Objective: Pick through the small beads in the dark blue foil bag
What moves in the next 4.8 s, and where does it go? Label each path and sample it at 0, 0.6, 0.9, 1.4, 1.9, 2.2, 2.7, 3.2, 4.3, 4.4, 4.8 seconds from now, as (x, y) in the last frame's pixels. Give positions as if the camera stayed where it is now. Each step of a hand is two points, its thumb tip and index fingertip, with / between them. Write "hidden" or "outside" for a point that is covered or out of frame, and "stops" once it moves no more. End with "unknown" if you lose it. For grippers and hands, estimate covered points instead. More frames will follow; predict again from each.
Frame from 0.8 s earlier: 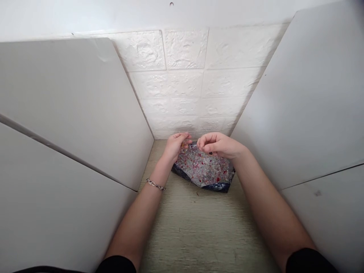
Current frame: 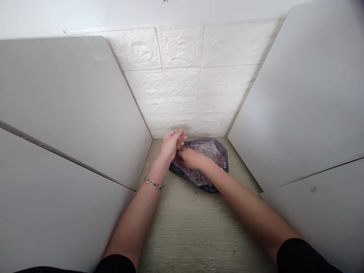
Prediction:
left hand: (184, 131)/(184, 133) (182, 131)/(182, 133) (182, 131)/(182, 132) (184, 131)/(184, 133) (184, 132)/(184, 133) (183, 131)/(183, 133) (183, 132)/(184, 133) (184, 132)/(184, 134) (183, 132)/(183, 134) (183, 132)/(184, 134) (193, 137)/(194, 140)
right hand: (183, 160)/(177, 157) (209, 164)/(204, 165) (205, 156)/(203, 158) (186, 156)/(183, 160) (184, 160)/(183, 161) (195, 141)/(194, 147) (204, 141)/(202, 144) (205, 147)/(205, 147) (204, 147)/(203, 153) (204, 149)/(204, 153) (199, 135)/(197, 134)

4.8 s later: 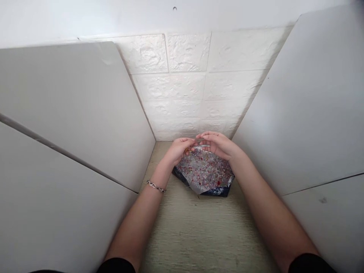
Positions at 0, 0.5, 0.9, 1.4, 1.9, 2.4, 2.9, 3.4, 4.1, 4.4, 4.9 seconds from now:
right hand: (203, 138)/(201, 138) (201, 134)/(201, 134) (199, 137)/(199, 136) (200, 137)/(200, 135) (200, 137)/(201, 135) (200, 137)/(200, 135) (199, 138)/(199, 136) (204, 143)/(205, 147) (208, 159)/(207, 161) (208, 159)/(207, 160) (207, 160)/(204, 162)

